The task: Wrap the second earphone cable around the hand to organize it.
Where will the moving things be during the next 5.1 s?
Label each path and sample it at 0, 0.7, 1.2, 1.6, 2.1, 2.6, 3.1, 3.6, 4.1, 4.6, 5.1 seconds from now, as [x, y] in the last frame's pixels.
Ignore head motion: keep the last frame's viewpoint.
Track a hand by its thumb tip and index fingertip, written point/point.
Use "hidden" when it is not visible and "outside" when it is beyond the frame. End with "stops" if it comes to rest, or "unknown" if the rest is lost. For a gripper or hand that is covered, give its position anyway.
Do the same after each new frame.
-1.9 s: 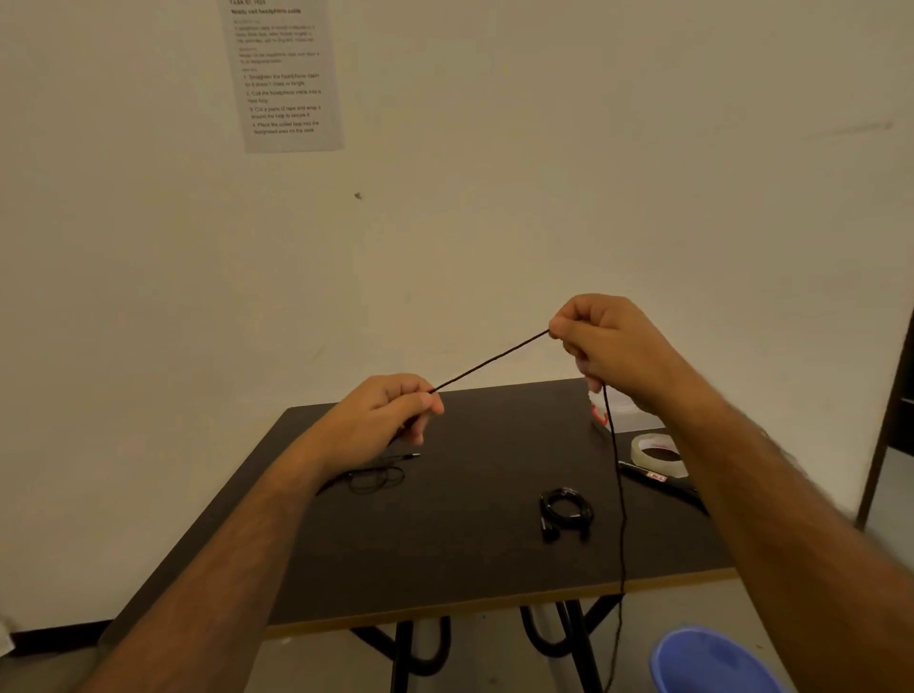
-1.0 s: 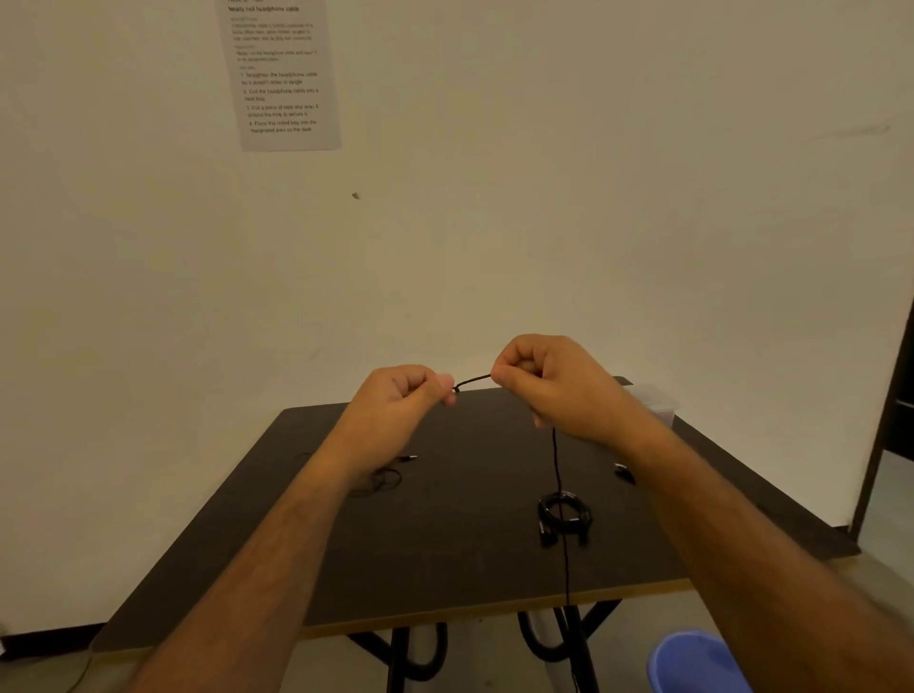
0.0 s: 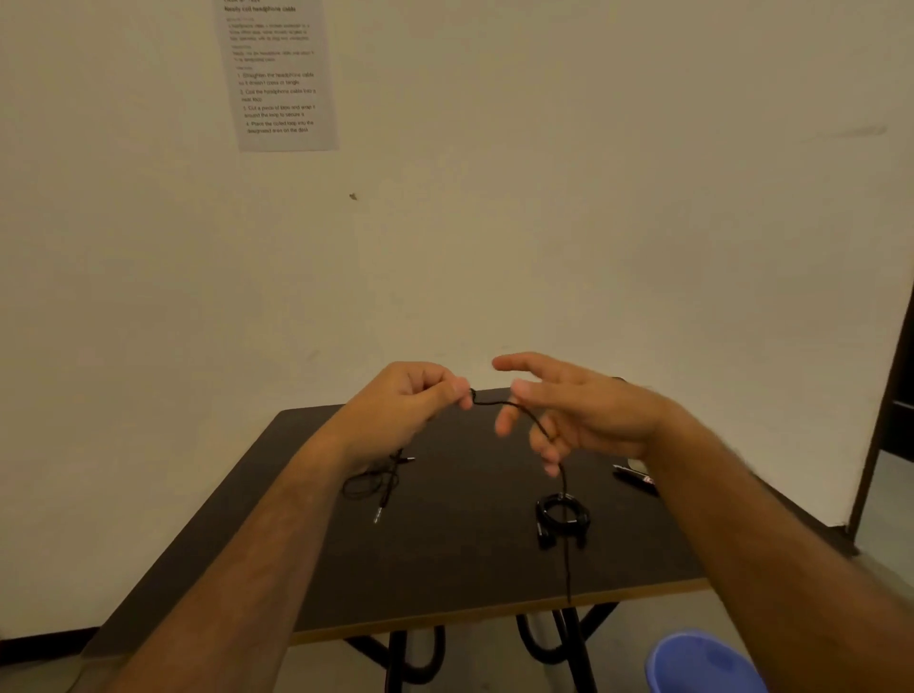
black earphone cable: [503, 403] [506, 377] [486, 378] [535, 450] [451, 492] [467, 466] [474, 443] [453, 446] [482, 435] [486, 430] [461, 458]
left hand: [465, 377]/[469, 410] [467, 376]/[471, 413] [479, 376]/[500, 434] [502, 350]/[520, 391] [458, 398]/[486, 412] [462, 451]/[480, 489] [478, 413]/[487, 442] [455, 381]/[472, 399] [472, 405]/[488, 447] [490, 387]/[501, 430] [456, 385]/[477, 412]
right hand: [500, 399]/[488, 371] [526, 368]/[516, 359] [501, 339]/[491, 347] [491, 381]/[483, 397] [456, 510]/[451, 533] [482, 438]/[485, 456] [468, 422]/[467, 441] [452, 493]/[440, 513] [491, 422]/[491, 427] [484, 420]/[472, 430] [473, 520]/[462, 533]

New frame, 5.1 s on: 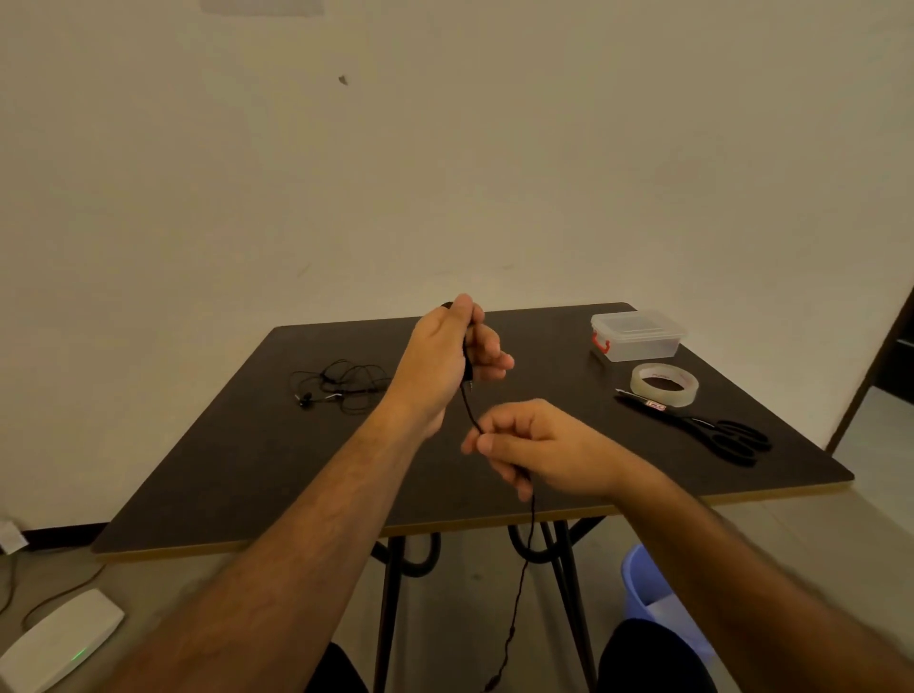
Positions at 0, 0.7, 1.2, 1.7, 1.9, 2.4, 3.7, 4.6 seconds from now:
black earphone cable: [467, 374] [509, 352] [479, 354] [498, 361] [499, 360] [487, 343] [507, 355] [489, 422]
left hand: [464, 295]/[486, 325] [510, 303]/[524, 364] [484, 289]/[510, 318] [494, 316]/[510, 369] [505, 310]/[514, 371] [475, 272]/[496, 308] [519, 308]/[522, 357] [493, 345]/[499, 389]
right hand: [477, 437]/[465, 449] [511, 311]/[506, 317] [477, 409]/[470, 430] [507, 355]/[503, 361] [513, 328]/[509, 323] [490, 390]/[483, 408] [516, 351]/[502, 351] [500, 425]/[487, 427]

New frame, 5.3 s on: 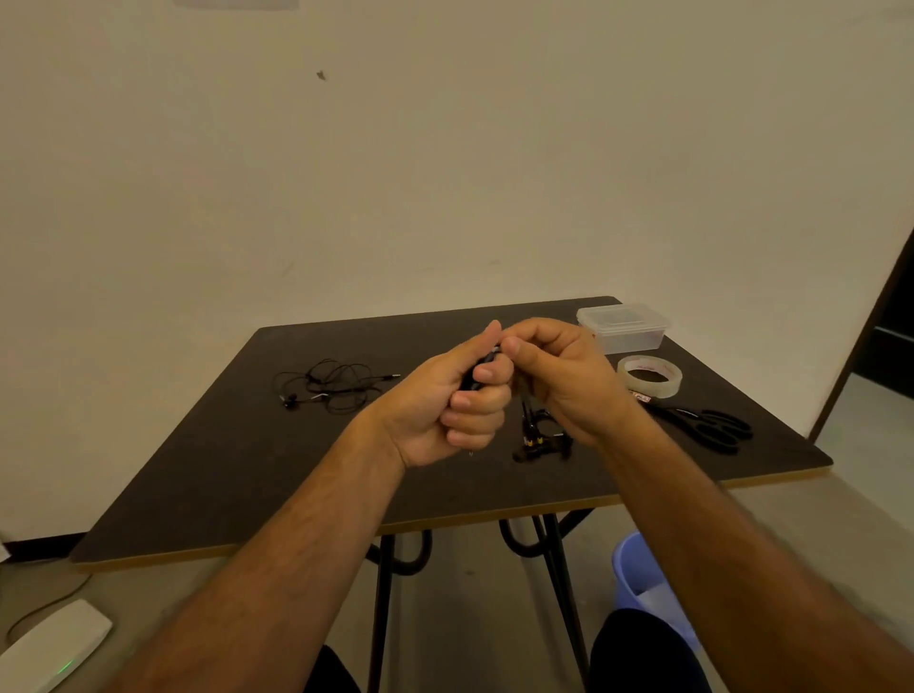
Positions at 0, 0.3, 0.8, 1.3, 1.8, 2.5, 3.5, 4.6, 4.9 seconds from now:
black earphone cable: [478, 370] [451, 356] [450, 362] [443, 375] [439, 381] [462, 380] [467, 363] [477, 363] [475, 380]
left hand: [503, 327]/[485, 379] [465, 297]/[471, 346] [431, 298]/[457, 335] [402, 310]/[434, 334] [416, 320]/[433, 349] [443, 328]/[460, 363] [455, 308]/[478, 337] [466, 332]/[492, 353] [467, 342]/[489, 362]
right hand: [505, 335]/[487, 339] [488, 362]/[464, 370] [472, 391]/[475, 367] [452, 403]/[469, 382] [459, 399]/[458, 382] [458, 396]/[456, 371] [478, 387]/[471, 372] [473, 380]/[483, 357] [467, 394]/[461, 362]

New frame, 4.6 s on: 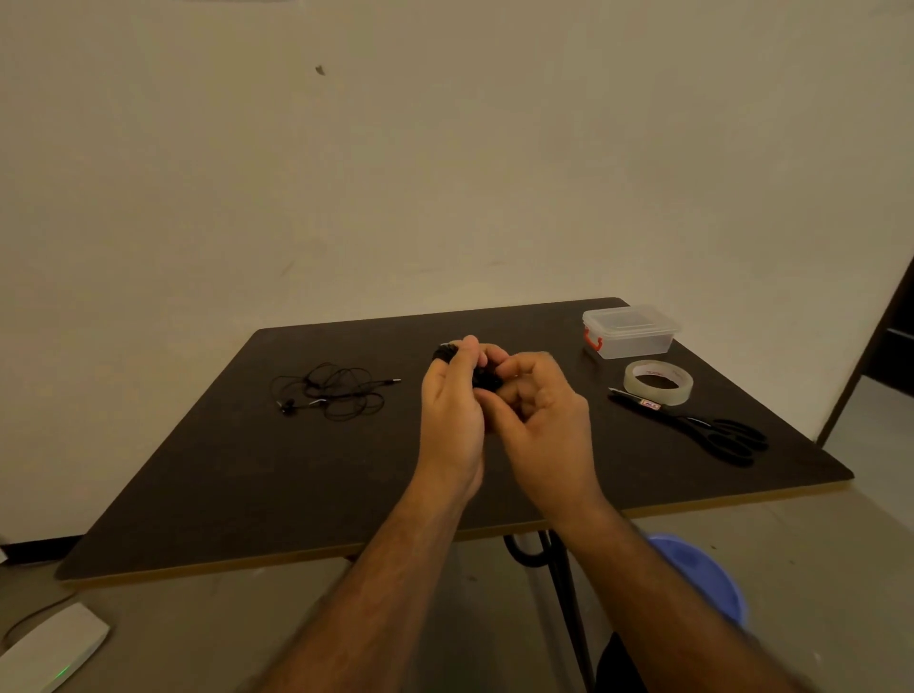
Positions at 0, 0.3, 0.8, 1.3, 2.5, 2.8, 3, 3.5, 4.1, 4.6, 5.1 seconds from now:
black earphone cable: [481, 374] [479, 390] [486, 390] [460, 408] [461, 418] [458, 423] [454, 424] [449, 428] [449, 428] [445, 437] [447, 444]
left hand: [470, 341]/[497, 363] [470, 350]/[494, 371] [501, 386]/[522, 390] [450, 378]/[469, 402] [446, 368]/[469, 404] [434, 378]/[466, 399] [429, 382]/[461, 403] [425, 382]/[457, 410] [442, 425]/[438, 412] [444, 435]/[426, 442] [447, 432]/[429, 412]
right hand: [477, 392]/[487, 368] [470, 406]/[464, 372] [493, 401]/[490, 421] [473, 412]/[462, 404] [469, 402]/[462, 404] [468, 404]/[462, 408] [464, 407]/[459, 410] [460, 411]/[457, 421] [459, 415]/[457, 420] [462, 421]/[465, 427] [466, 425]/[471, 430]

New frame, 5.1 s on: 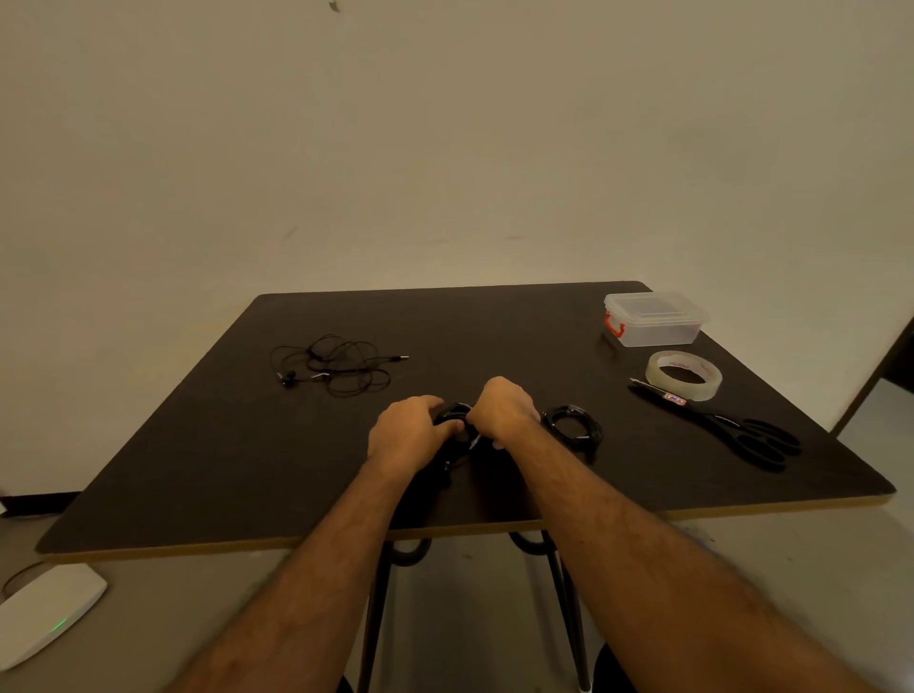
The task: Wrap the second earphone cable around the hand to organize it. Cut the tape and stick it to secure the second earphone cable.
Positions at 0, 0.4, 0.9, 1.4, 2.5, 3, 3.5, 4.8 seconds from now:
black scissors: [720, 424] [720, 424] [720, 424] [720, 424] [712, 418] [712, 421] [712, 429] [676, 357]
left hand: [458, 417]/[438, 395] [440, 405]/[439, 411] [437, 398]/[435, 403] [435, 385]/[431, 387] [623, 374]/[617, 366] [645, 376]/[643, 368] [646, 385]/[651, 385] [675, 390]/[651, 371]
right hand: [478, 411]/[483, 417] [467, 414]/[482, 415] [469, 402]/[480, 408] [481, 389]/[486, 398] [757, 425]/[747, 417] [749, 432]/[740, 420] [747, 442]/[729, 422] [701, 390]/[696, 355]

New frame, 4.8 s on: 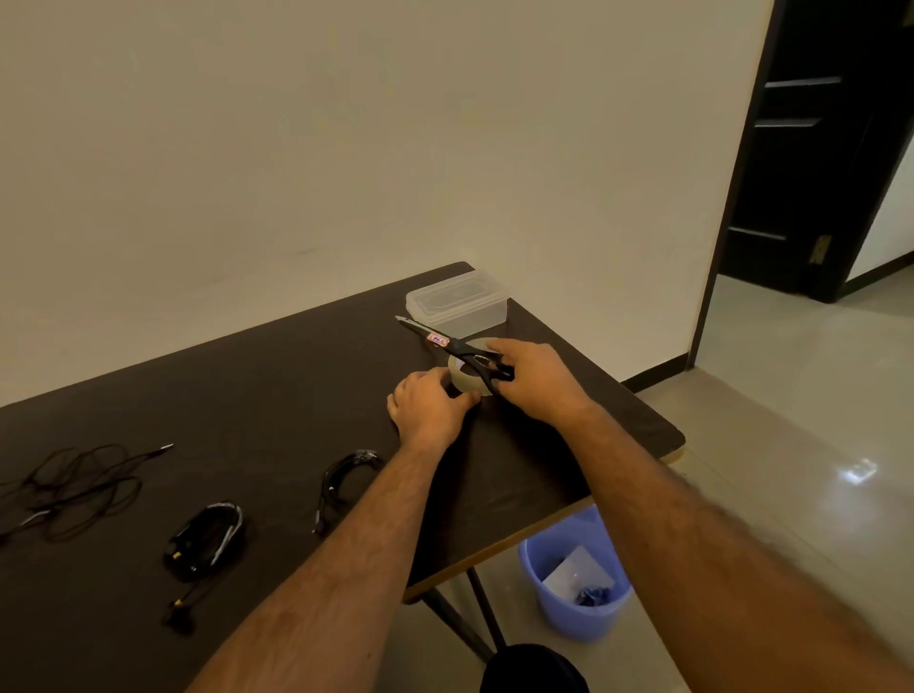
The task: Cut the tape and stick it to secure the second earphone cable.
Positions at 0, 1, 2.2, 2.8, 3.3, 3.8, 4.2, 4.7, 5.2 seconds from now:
black scissors: [466, 353] [470, 357] [431, 349] [423, 355] [411, 366] [410, 372] [414, 378] [401, 378] [408, 369]
roll of clear tape: [478, 366] [481, 372] [446, 352] [430, 357] [423, 368] [422, 373] [426, 376] [417, 377] [426, 376]
left hand: [478, 388]/[455, 372] [482, 388]/[459, 364] [415, 352]/[439, 353] [403, 359]/[424, 359] [391, 368]/[416, 366] [391, 377]/[411, 375] [394, 389]/[411, 384] [385, 375]/[408, 373] [374, 376]/[382, 361]
right hand: [494, 384]/[485, 344] [486, 391]/[487, 356] [453, 395]/[456, 349] [434, 406]/[443, 359] [433, 417]/[438, 370] [429, 425]/[435, 380] [434, 431]/[439, 384] [430, 427]/[434, 376] [434, 422]/[444, 366]

